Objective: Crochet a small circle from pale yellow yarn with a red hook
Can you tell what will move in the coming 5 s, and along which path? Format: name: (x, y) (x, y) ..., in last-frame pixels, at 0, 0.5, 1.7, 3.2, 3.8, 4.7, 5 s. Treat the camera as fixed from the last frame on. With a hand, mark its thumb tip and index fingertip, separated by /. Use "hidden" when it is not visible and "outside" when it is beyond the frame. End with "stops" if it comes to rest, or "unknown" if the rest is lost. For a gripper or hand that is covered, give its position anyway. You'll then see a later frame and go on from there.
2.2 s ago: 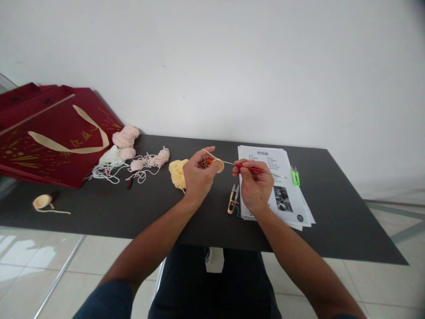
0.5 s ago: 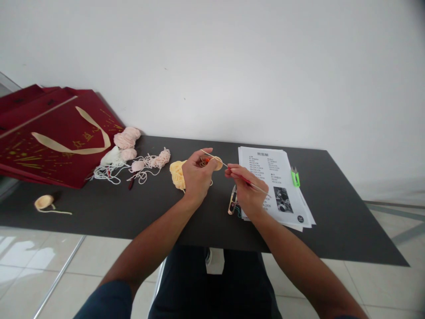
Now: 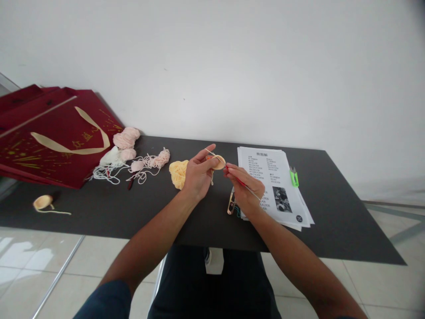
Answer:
red crochet hook: (238, 178) (250, 169) (245, 162) (252, 166) (250, 167) (240, 164) (242, 164)
small pale yellow crochet circle: (218, 162) (221, 168) (220, 167) (215, 169) (210, 172) (220, 169) (221, 169)
left hand: (220, 160)/(215, 147) (224, 164)/(219, 149) (224, 165)/(223, 157) (221, 166)/(223, 153) (216, 170)/(223, 162) (225, 165)/(218, 143) (225, 165)/(223, 150)
right hand: (228, 177)/(227, 172) (240, 167)/(243, 166) (241, 161)/(243, 161) (243, 165)/(248, 165) (244, 166)/(249, 166) (237, 162)/(237, 162) (239, 162)/(240, 162)

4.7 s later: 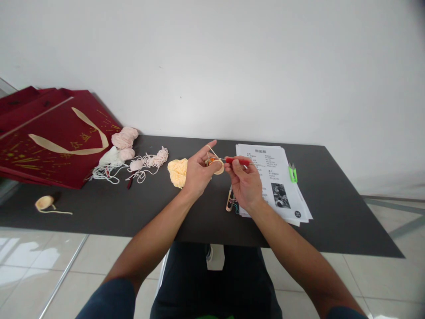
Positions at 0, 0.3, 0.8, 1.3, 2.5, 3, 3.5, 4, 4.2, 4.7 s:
red crochet hook: (238, 161) (240, 161) (247, 162) (249, 164) (242, 175) (239, 178) (247, 164) (244, 170) (242, 177) (235, 176)
left hand: (223, 162)/(216, 140) (223, 163)/(220, 148) (221, 163)/(218, 147) (219, 163)/(216, 149) (215, 158)/(210, 151) (215, 158)/(210, 151) (217, 159)/(209, 145) (215, 159)/(211, 147) (214, 158)/(210, 149) (218, 157)/(214, 145)
right hand: (234, 160)/(235, 159) (236, 159)/(237, 159) (240, 161)/(245, 161) (240, 163)/(246, 163) (233, 172)/(233, 170) (229, 175)/(228, 172) (238, 164)/(243, 163) (234, 168)/(236, 168) (232, 173)/(232, 172) (227, 173)/(226, 168)

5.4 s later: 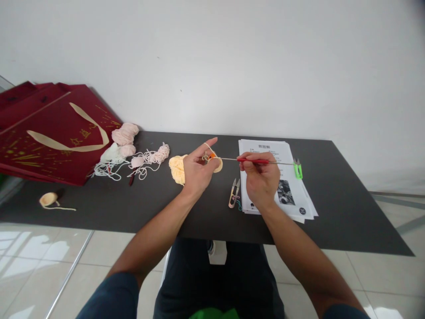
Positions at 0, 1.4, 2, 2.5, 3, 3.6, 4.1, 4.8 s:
red crochet hook: (254, 160) (242, 163) (248, 157) (252, 157) (252, 159) (243, 156) (240, 160) (244, 160)
small pale yellow crochet circle: (217, 165) (221, 161) (222, 162) (219, 163) (211, 166) (220, 162) (223, 164) (229, 164)
left hand: (220, 159)/(216, 139) (224, 154)/(213, 137) (228, 159)/(221, 141) (224, 159)/(219, 139) (216, 165)/(222, 149) (227, 159)/(225, 147) (231, 160)/(224, 144) (220, 148)/(226, 149)
right hand: (242, 160)/(248, 159) (234, 162)/(235, 156) (241, 157)/(245, 155) (245, 157)/(250, 156) (245, 159)/(250, 159) (240, 155)/(241, 155) (233, 161)/(240, 157) (233, 160)/(239, 157)

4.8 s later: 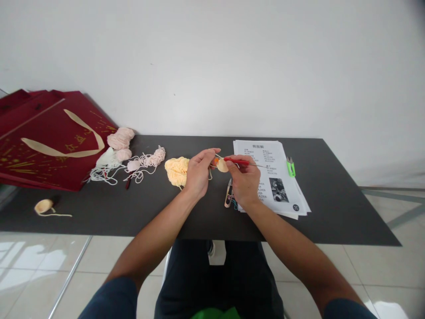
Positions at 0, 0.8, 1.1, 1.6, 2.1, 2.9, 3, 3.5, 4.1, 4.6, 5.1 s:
red crochet hook: (237, 160) (236, 160) (237, 158) (246, 160) (245, 163) (234, 178) (235, 174) (237, 168) (232, 172) (230, 171) (238, 158)
small pale yellow crochet circle: (222, 165) (221, 165) (219, 165) (217, 165) (215, 165) (212, 163) (212, 162) (213, 160) stops
left hand: (214, 150)/(219, 150) (223, 162)/(218, 146) (219, 161)/(214, 145) (216, 161)/(212, 146) (214, 159)/(210, 147) (211, 158)/(207, 149) (210, 157)/(206, 148) (212, 155)/(206, 147) (215, 156)/(207, 146) (213, 154)/(209, 143) (215, 156)/(212, 143)
right hand: (226, 160)/(232, 158) (228, 159)/(233, 157) (231, 157)/(234, 156) (235, 159)/(243, 159) (234, 161)/(242, 161) (224, 175)/(219, 168) (226, 171)/(222, 165) (226, 165)/(225, 159) (223, 169)/(219, 160) (226, 171)/(220, 159) (234, 157)/(234, 157)

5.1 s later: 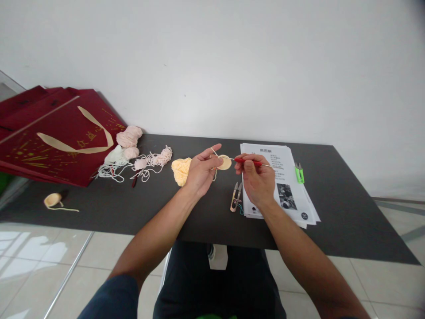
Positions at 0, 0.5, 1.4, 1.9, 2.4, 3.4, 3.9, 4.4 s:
red crochet hook: (248, 162) (255, 166) (249, 159) (246, 160) (239, 175) (254, 163) (255, 163) (243, 160)
small pale yellow crochet circle: (224, 162) (221, 167) (222, 166) (221, 165) (222, 164) (215, 167) (212, 167) (222, 166)
left hand: (224, 159)/(221, 146) (223, 162)/(222, 147) (226, 162)/(224, 155) (225, 159)/(222, 150) (226, 157)/(219, 143) (222, 163)/(222, 144) (219, 165)/(227, 156) (230, 165)/(228, 152)
right hand: (244, 160)/(243, 160) (250, 162)/(250, 163) (250, 154)/(246, 158) (247, 155)/(244, 158) (233, 175)/(233, 165) (252, 161)/(252, 161) (256, 161)/(254, 162) (245, 157)/(241, 159)

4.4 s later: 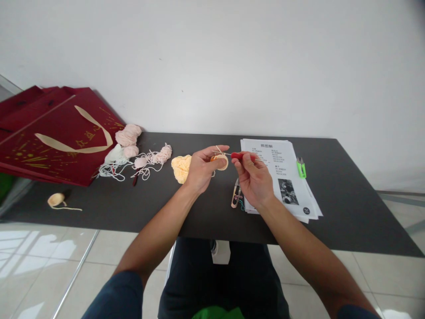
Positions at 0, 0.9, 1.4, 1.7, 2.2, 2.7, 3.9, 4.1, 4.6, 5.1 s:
red crochet hook: (243, 156) (245, 159) (253, 158) (254, 160) (250, 165) (240, 174) (254, 159) (253, 160) (252, 160) (248, 156)
small pale yellow crochet circle: (221, 162) (222, 164) (220, 163) (220, 163) (219, 162) (218, 158) (218, 165) (217, 167) (212, 170) (223, 162)
left hand: (230, 161)/(227, 148) (225, 160)/(222, 145) (223, 158)/(220, 144) (223, 158)/(220, 145) (219, 156)/(216, 146) (219, 153)/(213, 143) (221, 161)/(223, 151) (221, 164)/(224, 153) (217, 168)/(222, 161) (228, 160)/(225, 153)
right hand: (245, 152)/(241, 154) (244, 155)/(243, 156) (250, 156)/(251, 158) (250, 157)/(251, 159) (245, 162)/(244, 162) (232, 174)/(229, 168) (249, 156)/(251, 158) (249, 158)/(251, 159) (251, 157)/(252, 159) (248, 152)/(247, 154)

